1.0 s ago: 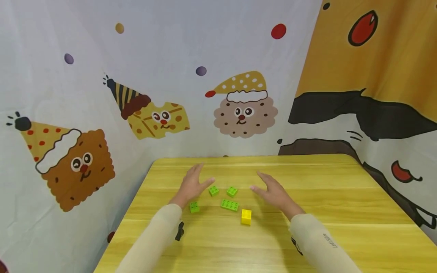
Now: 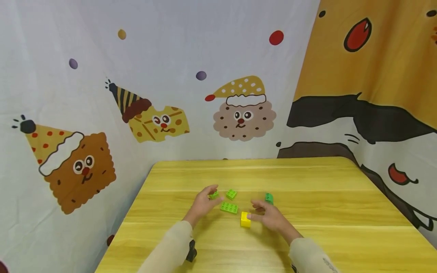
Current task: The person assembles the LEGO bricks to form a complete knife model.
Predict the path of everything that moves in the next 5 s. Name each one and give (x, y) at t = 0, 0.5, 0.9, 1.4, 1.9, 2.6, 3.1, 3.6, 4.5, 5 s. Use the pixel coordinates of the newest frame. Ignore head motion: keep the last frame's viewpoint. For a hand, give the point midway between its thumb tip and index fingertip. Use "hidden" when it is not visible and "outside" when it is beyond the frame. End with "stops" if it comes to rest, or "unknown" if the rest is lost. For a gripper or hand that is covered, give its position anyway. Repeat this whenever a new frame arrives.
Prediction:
long lime green brick: (229, 208) (229, 208) (229, 208) (230, 208) (230, 209) (229, 204) (233, 203) (242, 207) (245, 210) (245, 209)
left hand: (222, 192) (225, 199) (226, 202) (228, 206) (230, 210) (228, 206) (233, 206) (241, 209) (245, 215) (245, 213)
right hand: (250, 209) (249, 218) (249, 221) (250, 220) (250, 218) (248, 218) (248, 217) (247, 218) (250, 211) (250, 210)

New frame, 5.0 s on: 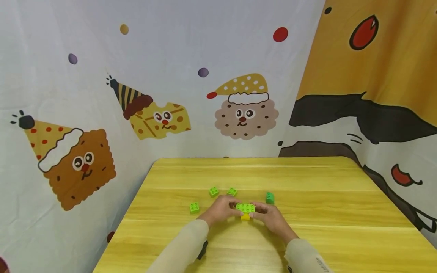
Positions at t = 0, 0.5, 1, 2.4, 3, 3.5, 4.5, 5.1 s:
small lime green square brick: (195, 207) (195, 207) (195, 207) (194, 207) (195, 205) (204, 198) (227, 194) (240, 197)
left hand: (245, 212) (245, 212) (238, 206) (195, 209) (196, 207) (205, 201) (228, 196) (241, 199)

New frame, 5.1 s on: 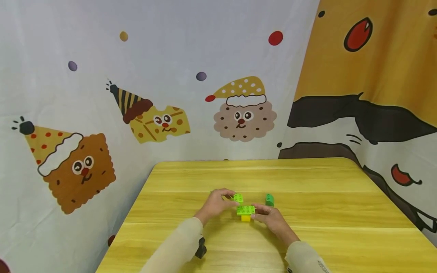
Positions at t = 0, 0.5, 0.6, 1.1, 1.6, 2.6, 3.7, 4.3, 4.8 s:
small lime green square brick: (238, 198) (244, 204) stops
left hand: (239, 200) (246, 206) (246, 207) (248, 209) (248, 210) (227, 196) (214, 194) (214, 196) (211, 191)

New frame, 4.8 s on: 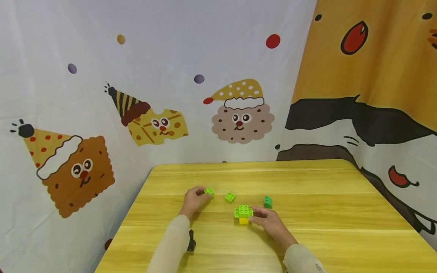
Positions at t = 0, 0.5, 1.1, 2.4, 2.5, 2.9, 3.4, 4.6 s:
small lime green square brick: (209, 191) (213, 189) (228, 190) (243, 204) stops
left hand: (210, 194) (214, 191) (229, 192) (245, 207) (245, 207) (246, 207) (246, 208) (229, 196)

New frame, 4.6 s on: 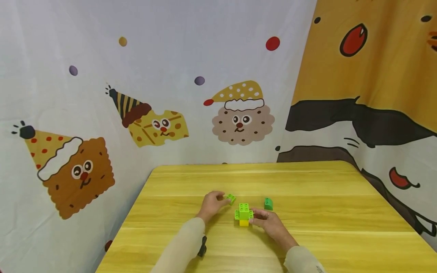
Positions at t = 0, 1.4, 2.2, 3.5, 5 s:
small lime green square brick: (231, 199) (225, 192) (234, 189) (243, 203) (243, 204)
left hand: (229, 198) (226, 194) (234, 192) (244, 205) (246, 207)

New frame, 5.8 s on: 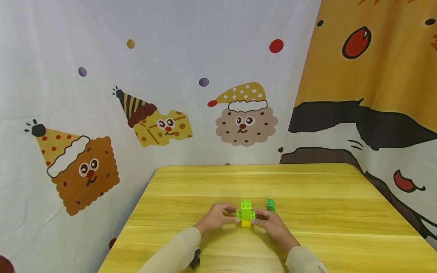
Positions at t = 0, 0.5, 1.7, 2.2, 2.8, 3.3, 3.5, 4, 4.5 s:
dark green brick: (271, 205) (271, 205) (269, 204) (266, 199) (254, 192) (246, 198) stops
right hand: (253, 217) (258, 214) (272, 205) (268, 200) (255, 193) (247, 200) (246, 201) (245, 202) (245, 204)

